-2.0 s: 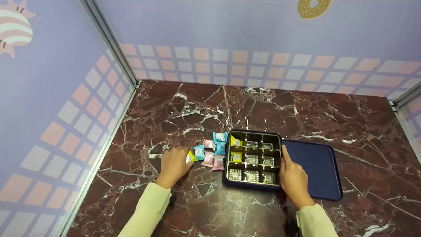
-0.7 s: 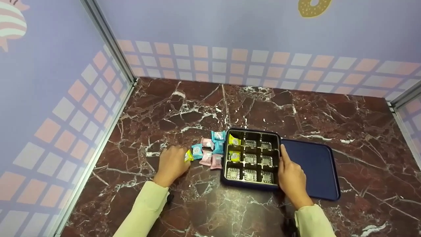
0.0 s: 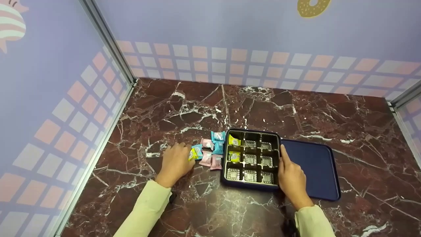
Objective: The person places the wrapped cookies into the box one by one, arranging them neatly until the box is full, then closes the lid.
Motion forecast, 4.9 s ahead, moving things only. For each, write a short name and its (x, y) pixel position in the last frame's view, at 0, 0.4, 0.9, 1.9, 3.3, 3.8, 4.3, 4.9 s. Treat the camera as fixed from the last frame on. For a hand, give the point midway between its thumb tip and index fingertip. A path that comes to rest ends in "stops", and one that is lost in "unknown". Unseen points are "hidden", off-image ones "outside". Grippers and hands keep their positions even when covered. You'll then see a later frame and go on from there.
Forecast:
yellow wrapped cookie: (193, 155) (197, 153) (203, 155) (216, 158) (233, 166) (238, 169) (236, 175) (233, 174)
left hand: (189, 154) (193, 153) (199, 154) (212, 157) (229, 162) (234, 167) (233, 167) (232, 161)

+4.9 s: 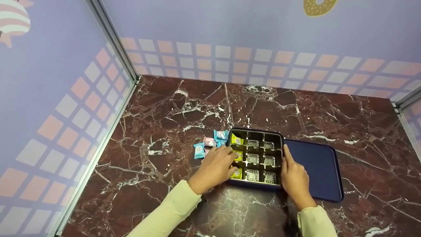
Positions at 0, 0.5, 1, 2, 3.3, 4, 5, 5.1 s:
left hand: (235, 160) (227, 155) (219, 152) (200, 150) stops

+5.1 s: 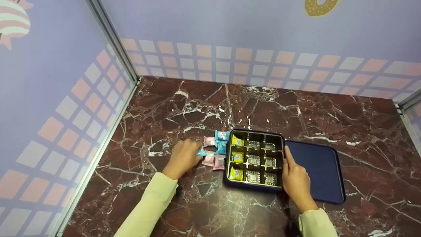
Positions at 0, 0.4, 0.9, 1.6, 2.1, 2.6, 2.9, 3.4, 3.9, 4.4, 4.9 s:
blue wrapped cookie: (201, 152) (204, 152) (209, 151) (212, 149) (213, 149) (216, 149) (219, 149) (223, 147) (228, 145) (231, 144) (235, 144)
left hand: (197, 153) (200, 152) (206, 150) (211, 147) (210, 146) (213, 145) (218, 147) (221, 143) (227, 141) (231, 138) (233, 138)

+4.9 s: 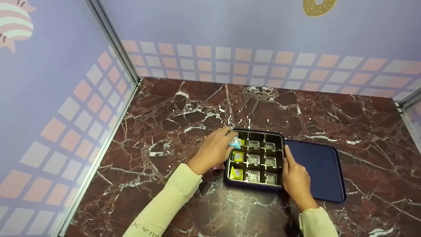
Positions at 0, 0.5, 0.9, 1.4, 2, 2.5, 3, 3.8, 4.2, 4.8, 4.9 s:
blue wrapped cookie: (235, 144) (239, 144) (243, 143) (247, 143) (250, 142) (252, 142) (254, 143) (259, 142) (260, 141) (258, 145) (257, 145)
left hand: (233, 138) (236, 139) (241, 137) (244, 138) (248, 138) (248, 141) (251, 140) (254, 139) (256, 138) stops

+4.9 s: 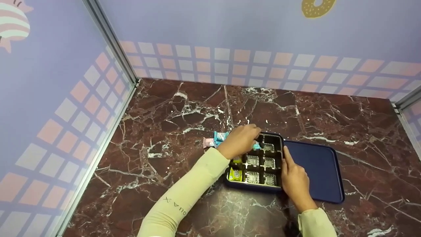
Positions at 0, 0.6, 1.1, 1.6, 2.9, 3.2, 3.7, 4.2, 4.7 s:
left hand: (254, 137) (249, 133) (235, 129) (217, 134) (218, 146) (218, 145) (218, 145) stops

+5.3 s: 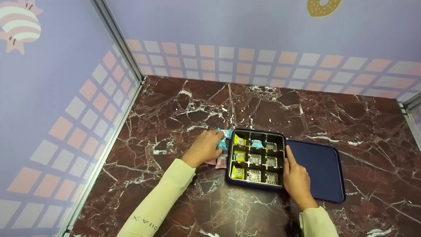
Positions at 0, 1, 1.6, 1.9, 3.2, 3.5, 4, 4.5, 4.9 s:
blue wrapped cookie: (222, 144) (229, 145) (237, 148) (241, 151) (260, 157) (260, 157) (256, 158) stops
left hand: (218, 142) (227, 141) (235, 145) (238, 147) (258, 153) (258, 152) (254, 147) (238, 132) (228, 129)

